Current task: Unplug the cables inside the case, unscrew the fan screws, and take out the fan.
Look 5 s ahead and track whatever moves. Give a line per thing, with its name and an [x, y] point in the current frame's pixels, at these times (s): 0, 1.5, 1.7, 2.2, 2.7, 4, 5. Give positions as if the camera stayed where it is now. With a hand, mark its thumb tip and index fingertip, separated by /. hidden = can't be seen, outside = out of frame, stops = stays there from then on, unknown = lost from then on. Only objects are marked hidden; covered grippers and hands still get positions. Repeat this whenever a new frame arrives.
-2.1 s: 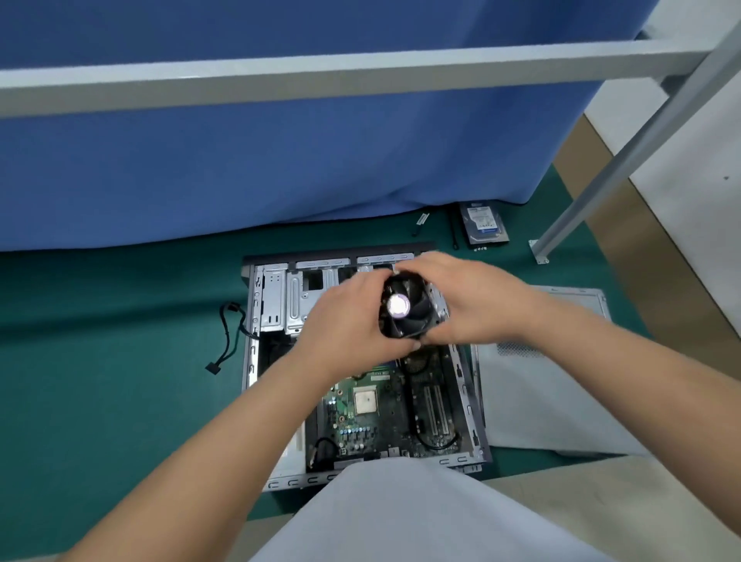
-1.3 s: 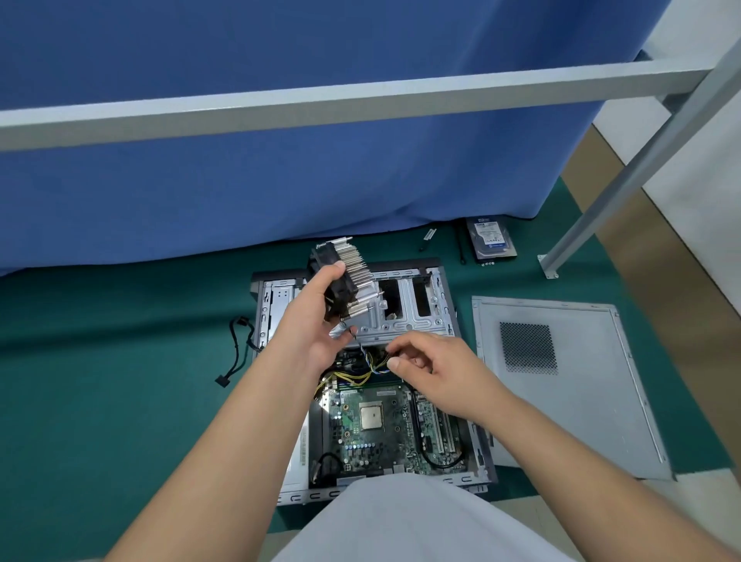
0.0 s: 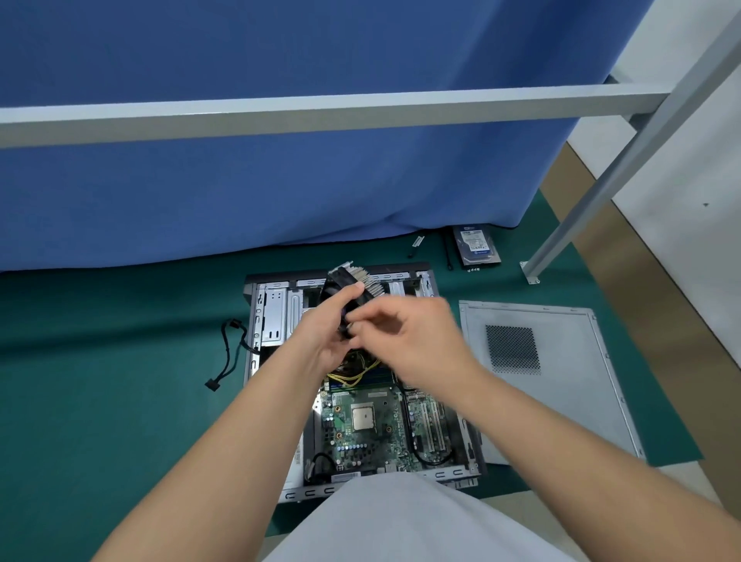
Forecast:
CPU cooler fan with heatsink: [351, 290] [395, 313] [395, 312] [425, 308] [451, 284] [479, 226] [474, 231]
left hand: [367, 288]/[365, 305] [420, 339]/[383, 297] [425, 333]/[382, 297] [419, 295]/[407, 293] [450, 274]/[434, 284] [406, 272]/[391, 275] [406, 273]/[391, 276]
right hand: [365, 322]/[354, 317] [421, 305]/[418, 297] [421, 292]/[414, 295] [446, 302]/[439, 286] [470, 287]/[470, 255] [468, 232]/[498, 224] [460, 237]/[500, 227]

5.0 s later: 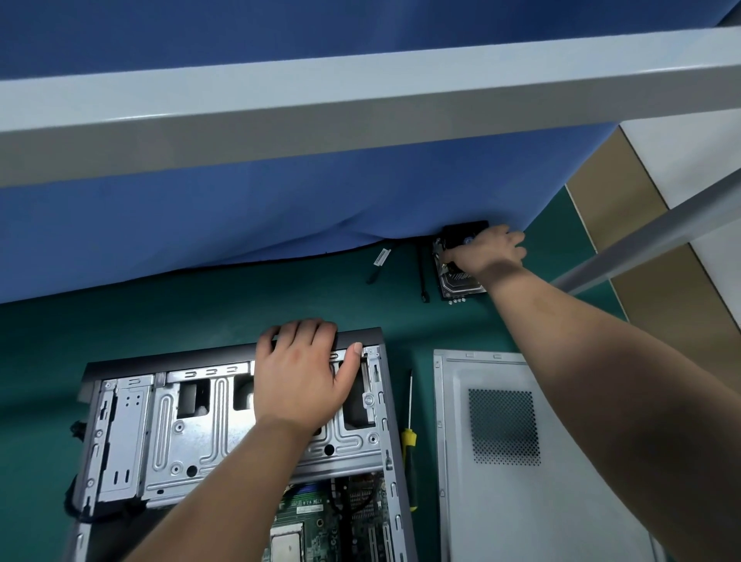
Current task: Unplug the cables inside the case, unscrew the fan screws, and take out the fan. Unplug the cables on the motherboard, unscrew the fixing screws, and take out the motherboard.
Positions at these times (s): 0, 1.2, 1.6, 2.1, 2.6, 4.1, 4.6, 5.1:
left hand: [348, 344]/[327, 340] [309, 448]/[314, 393] outside outside outside/[178, 494] outside/[175, 491] outside/[176, 489] outside/[180, 492]
right hand: [440, 257]/[499, 239] [371, 468]/[384, 411] outside/[364, 547] outside outside outside outside outside

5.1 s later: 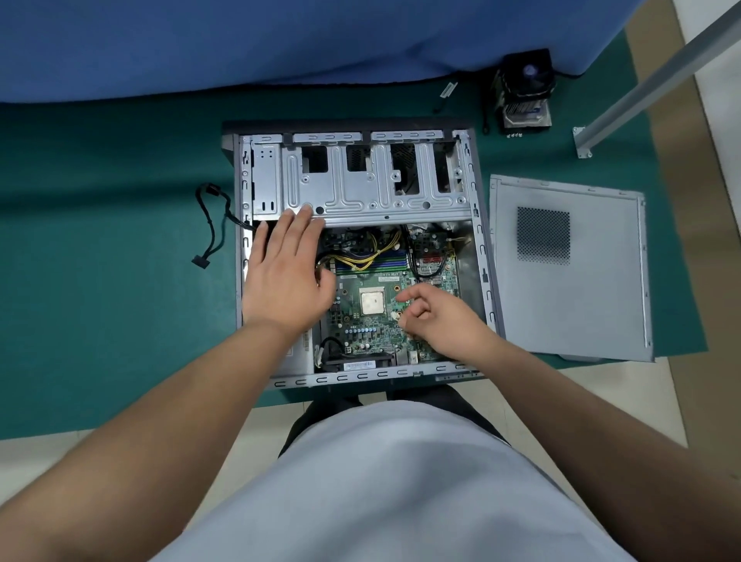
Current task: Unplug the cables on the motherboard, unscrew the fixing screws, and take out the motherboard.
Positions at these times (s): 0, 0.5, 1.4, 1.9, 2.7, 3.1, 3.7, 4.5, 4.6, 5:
case fan cable with white connector: [395, 316] [392, 335] [381, 356] [383, 357] [381, 357] [377, 351] stops
black cable with orange connector: [428, 333] [428, 333] [428, 333] [428, 333] [428, 333] [428, 333] [420, 300] stops
left hand: [323, 268]/[315, 221] [393, 344]/[395, 331] [368, 364]/[368, 359] [368, 365]/[380, 363] [383, 351]/[392, 346] [404, 317]/[411, 316] [465, 331]/[457, 331] [458, 328]/[460, 329] stops
right hand: [399, 319]/[397, 300] [395, 348]/[400, 327] [399, 354]/[389, 352] [415, 352]/[398, 350] [433, 243]/[428, 224] [411, 199]/[403, 166] [408, 205]/[398, 167] stops

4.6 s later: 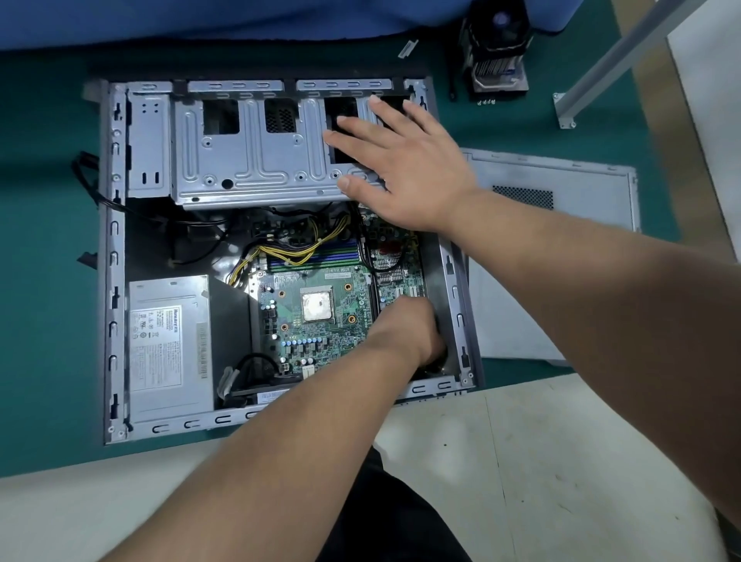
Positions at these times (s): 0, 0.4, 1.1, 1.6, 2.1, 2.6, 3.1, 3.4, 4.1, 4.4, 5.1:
black cable with orange connector: [376, 307] [376, 306] [376, 296] [379, 353] stops
black cable with yellow connector: [387, 269] [387, 269] [387, 269] [404, 247] [407, 242] [405, 237] [403, 239] [402, 237] [399, 240] [399, 243] [386, 279]
left hand: [426, 333]/[428, 336] [423, 331]/[424, 338] [438, 321]/[420, 342] [401, 253]/[406, 237] [412, 239]/[412, 236] [410, 236]/[402, 239] [410, 237]/[398, 244] [410, 237]/[397, 242] [410, 237]/[396, 243] [413, 236]/[401, 244] [387, 226]/[404, 221]
right hand: [345, 172]/[333, 126] [345, 173]/[333, 126] [345, 173]/[332, 130] [337, 154]/[315, 106] stops

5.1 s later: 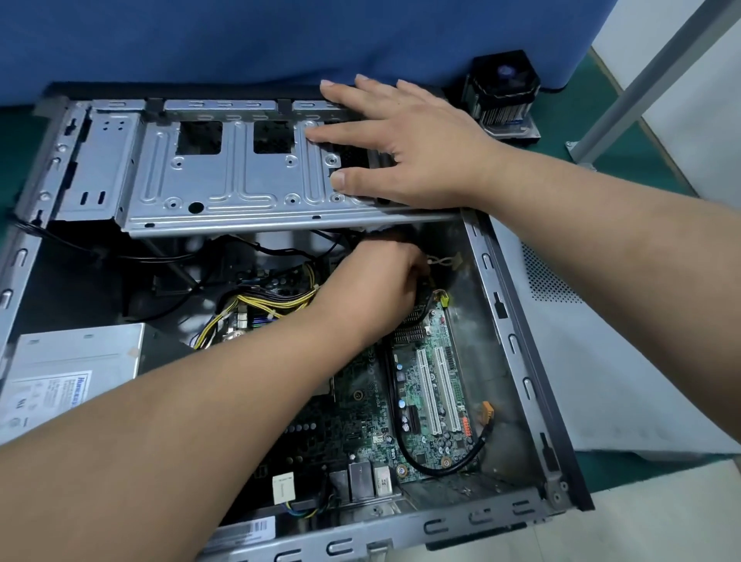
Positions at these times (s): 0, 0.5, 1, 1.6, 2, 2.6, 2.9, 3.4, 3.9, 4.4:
left hand: [403, 269]/[422, 264] [418, 264]/[423, 258] [415, 257]/[422, 251] [411, 269]/[421, 257] [411, 266]/[423, 253] [413, 270]/[423, 247] [413, 268]/[422, 247] [421, 271]/[424, 264] [332, 305]/[359, 287] [174, 256]/[180, 262]

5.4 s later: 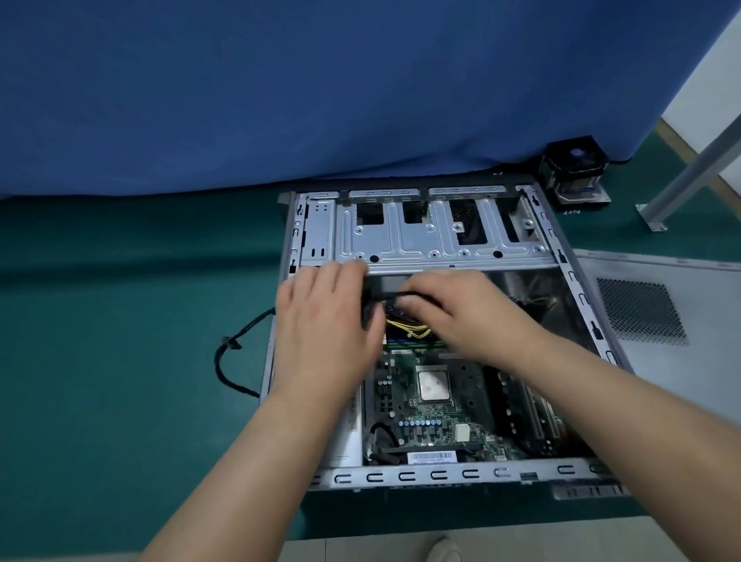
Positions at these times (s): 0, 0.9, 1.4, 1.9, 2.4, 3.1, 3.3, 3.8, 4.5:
black SATA power cable: [249, 327] [274, 304] [272, 300] [263, 293] [259, 292] [257, 291] [257, 290] [264, 301] [275, 321]
left hand: [374, 301]/[356, 284] [402, 244]/[394, 278] [416, 259]/[393, 291] [418, 263]/[420, 259] [420, 271]/[426, 258] [420, 267]/[424, 256] [417, 267]/[422, 257] [419, 276]/[422, 261] [401, 238]/[395, 264]
right hand: [406, 294]/[400, 293] [457, 327]/[459, 319] [431, 306]/[427, 288] [441, 305]/[430, 290] [439, 301]/[429, 293] [448, 303]/[432, 290] [443, 295]/[431, 283] [450, 297]/[453, 297] [518, 310]/[518, 325]

